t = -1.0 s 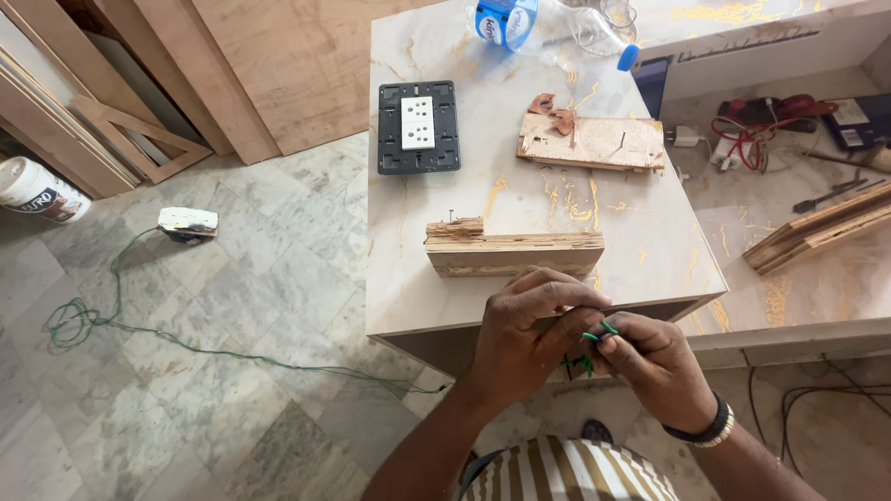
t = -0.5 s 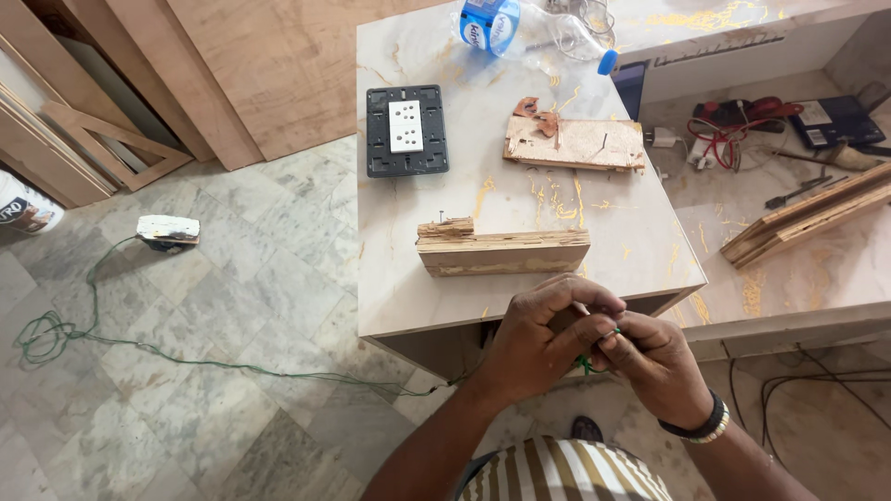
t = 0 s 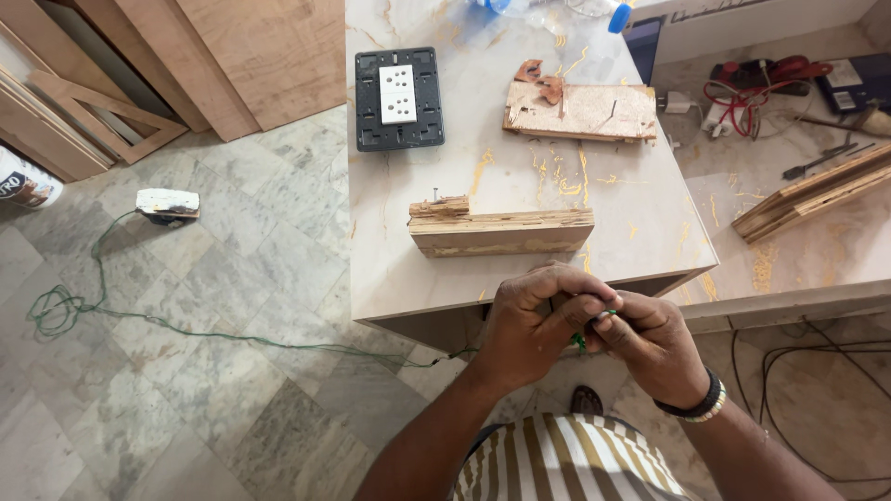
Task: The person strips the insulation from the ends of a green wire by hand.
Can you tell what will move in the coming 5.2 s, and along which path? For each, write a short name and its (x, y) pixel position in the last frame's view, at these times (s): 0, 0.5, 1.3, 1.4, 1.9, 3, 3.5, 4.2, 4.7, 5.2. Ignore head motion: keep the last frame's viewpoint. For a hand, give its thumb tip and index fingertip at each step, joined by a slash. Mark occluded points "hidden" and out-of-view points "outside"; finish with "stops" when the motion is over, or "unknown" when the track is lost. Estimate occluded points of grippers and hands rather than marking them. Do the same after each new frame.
green electrical wire: (596, 323) (575, 323) (576, 317) (579, 315) (583, 314) (540, 343) (523, 330) (520, 313) (536, 321) (531, 335)
left hand: (598, 298)/(608, 297) (584, 305)/(573, 301) (571, 300)/(575, 295) (569, 300)/(573, 286) (560, 316)/(574, 302) (506, 334)/(519, 334) (478, 316)/(501, 315) (512, 320)/(529, 307) (515, 330)/(534, 319) (512, 332)/(535, 330)
right hand: (603, 320)/(585, 320) (578, 330)/(563, 331) (563, 325)/(554, 329) (568, 321)/(556, 323) (596, 312)/(581, 314) (558, 349)/(551, 352) (543, 341)/(534, 344) (544, 309)/(525, 286) (550, 312)/(560, 310) (553, 332)/(572, 334)

